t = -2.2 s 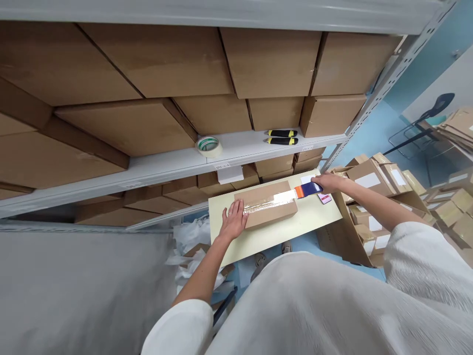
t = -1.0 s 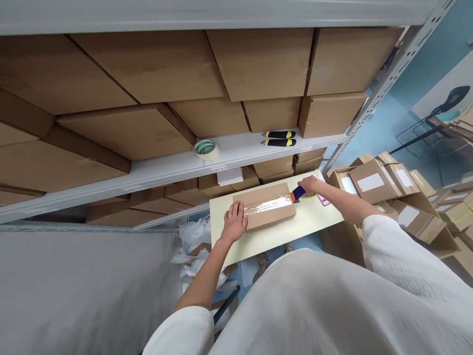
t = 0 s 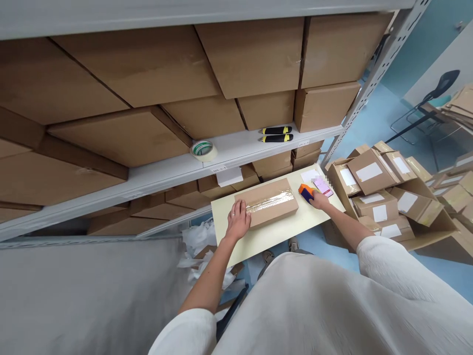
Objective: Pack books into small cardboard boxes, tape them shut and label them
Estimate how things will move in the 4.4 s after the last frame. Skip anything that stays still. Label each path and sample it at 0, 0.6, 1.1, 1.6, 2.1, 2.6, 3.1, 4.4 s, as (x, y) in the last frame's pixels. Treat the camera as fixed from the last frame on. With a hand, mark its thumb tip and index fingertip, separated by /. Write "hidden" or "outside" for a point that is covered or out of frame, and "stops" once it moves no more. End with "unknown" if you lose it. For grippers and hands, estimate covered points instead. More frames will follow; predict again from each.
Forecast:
left hand: (248, 213)/(244, 200) (248, 213)/(244, 200) (262, 217)/(258, 203) (261, 218)/(259, 204) (271, 203)/(275, 201) (303, 185)/(305, 181) (305, 181)/(307, 182) (307, 172)/(308, 176)
right hand: (310, 199)/(312, 195) (308, 198)/(308, 195) (271, 214)/(268, 200) (274, 212)/(271, 200) (306, 190)/(302, 189) (321, 177)/(319, 174) (316, 174)/(315, 172) (309, 169)/(307, 166)

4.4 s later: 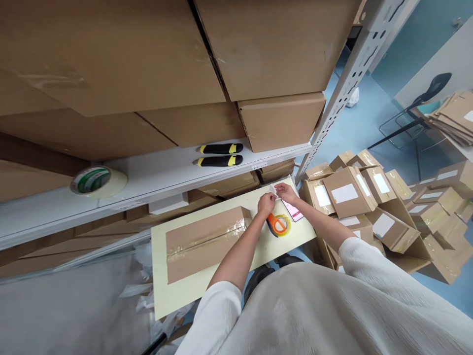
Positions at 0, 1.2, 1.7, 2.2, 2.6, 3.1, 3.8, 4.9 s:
white adhesive label: (275, 191) (275, 192) (275, 192) (276, 192) (274, 191) (266, 190) (257, 196) (196, 246)
left hand: (275, 196)/(277, 200) (278, 198)/(278, 200) (277, 196)/(277, 200) (271, 199)/(275, 200) (263, 198)/(265, 199) (254, 195)/(256, 197) (245, 199)/(248, 202) (170, 256)/(169, 250)
right hand: (277, 193)/(275, 188) (276, 193)/(275, 189) (276, 193)/(276, 189) (278, 191)/(278, 189) (290, 190)/(284, 190) (294, 196)/(290, 191) (265, 205)/(265, 194) (205, 250)/(215, 245)

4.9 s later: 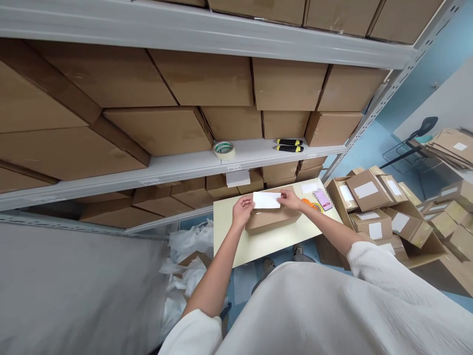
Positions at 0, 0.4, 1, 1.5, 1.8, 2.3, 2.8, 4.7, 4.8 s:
small taped cardboard box: (271, 208) (271, 208) (271, 208) (271, 208) (271, 208) (271, 208) (268, 208) (416, 237) (420, 239)
white adhesive label: (267, 200) (268, 204) (269, 205) (268, 205) (269, 206) (270, 205) (268, 205) (427, 236) (432, 239)
left hand: (255, 201)/(251, 199) (254, 208)/(253, 204) (256, 211)/(258, 206) (257, 210)/(260, 208) (265, 214)/(267, 203) (261, 217)/(252, 205) (254, 215)/(248, 205) (403, 255)/(400, 239) (402, 256)/(401, 240)
right hand: (277, 200)/(282, 199) (280, 202)/(284, 201) (281, 203)/(279, 194) (280, 202)/(278, 196) (269, 215)/(268, 202) (281, 208)/(285, 196) (289, 209)/(291, 198) (436, 240)/(435, 227) (433, 240)/(431, 227)

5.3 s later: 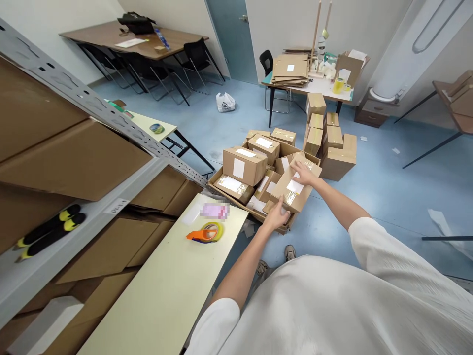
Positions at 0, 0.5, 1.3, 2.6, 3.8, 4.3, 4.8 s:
orange and blue tape dispenser: (205, 233) (205, 233) (205, 233) (196, 241) outside outside outside
left hand: (288, 212)/(284, 194) (281, 210)/(280, 195) (215, 253)/(211, 239) (164, 308)/(163, 299) outside outside outside
right hand: (293, 178)/(291, 165) (289, 180)/(285, 169) (232, 228)/(226, 226) (201, 247)/(200, 243) outside outside outside

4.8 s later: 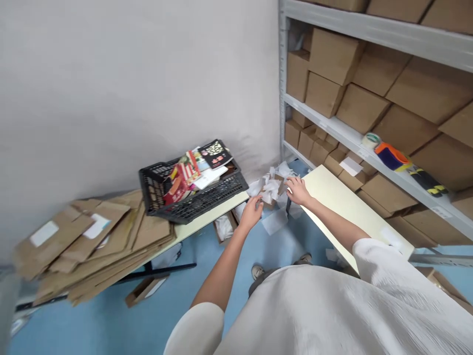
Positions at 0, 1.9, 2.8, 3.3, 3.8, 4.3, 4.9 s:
black book with red title: (215, 154) (212, 158) (294, 192) (317, 195) (324, 188) (325, 181) (322, 182)
left hand: (261, 204)/(264, 197) (203, 172)/(207, 169) (291, 181)/(293, 182) (313, 188)/(311, 189) (317, 183)/(318, 182) (326, 175)/(323, 178) (321, 173)/(319, 174)
right hand: (287, 190)/(283, 185) (218, 159)/(220, 158) (304, 180)/(304, 176) (325, 200)/(327, 201) (329, 191)/(331, 193) (321, 183)/(321, 180) (326, 187)/(327, 188)

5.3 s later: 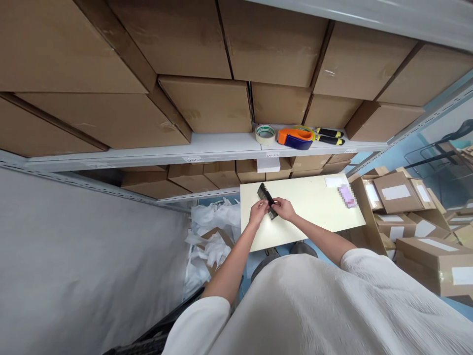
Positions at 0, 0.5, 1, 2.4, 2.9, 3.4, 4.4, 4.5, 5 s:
black book with red title: (267, 201) (264, 206) (264, 207) (253, 196) stops
black and yellow utility knife: (330, 140) (330, 140) (330, 140) (330, 140) (330, 140) (327, 139) (333, 197) (332, 196) (331, 189)
left hand: (268, 199)/(267, 201) (259, 205)/(257, 207) (256, 211)/(257, 210) (253, 220)/(254, 210) (267, 228)/(269, 220) (289, 227)/(288, 219) (301, 233)/(302, 227) (300, 235)/(301, 229) (296, 232)/(297, 227)
right hand: (272, 205)/(270, 202) (275, 210)/(274, 202) (270, 213)/(273, 211) (266, 220)/(260, 210) (315, 179)/(310, 174) (332, 145)/(328, 139) (334, 203)/(334, 202) (334, 203)/(334, 202) (329, 189)/(326, 188)

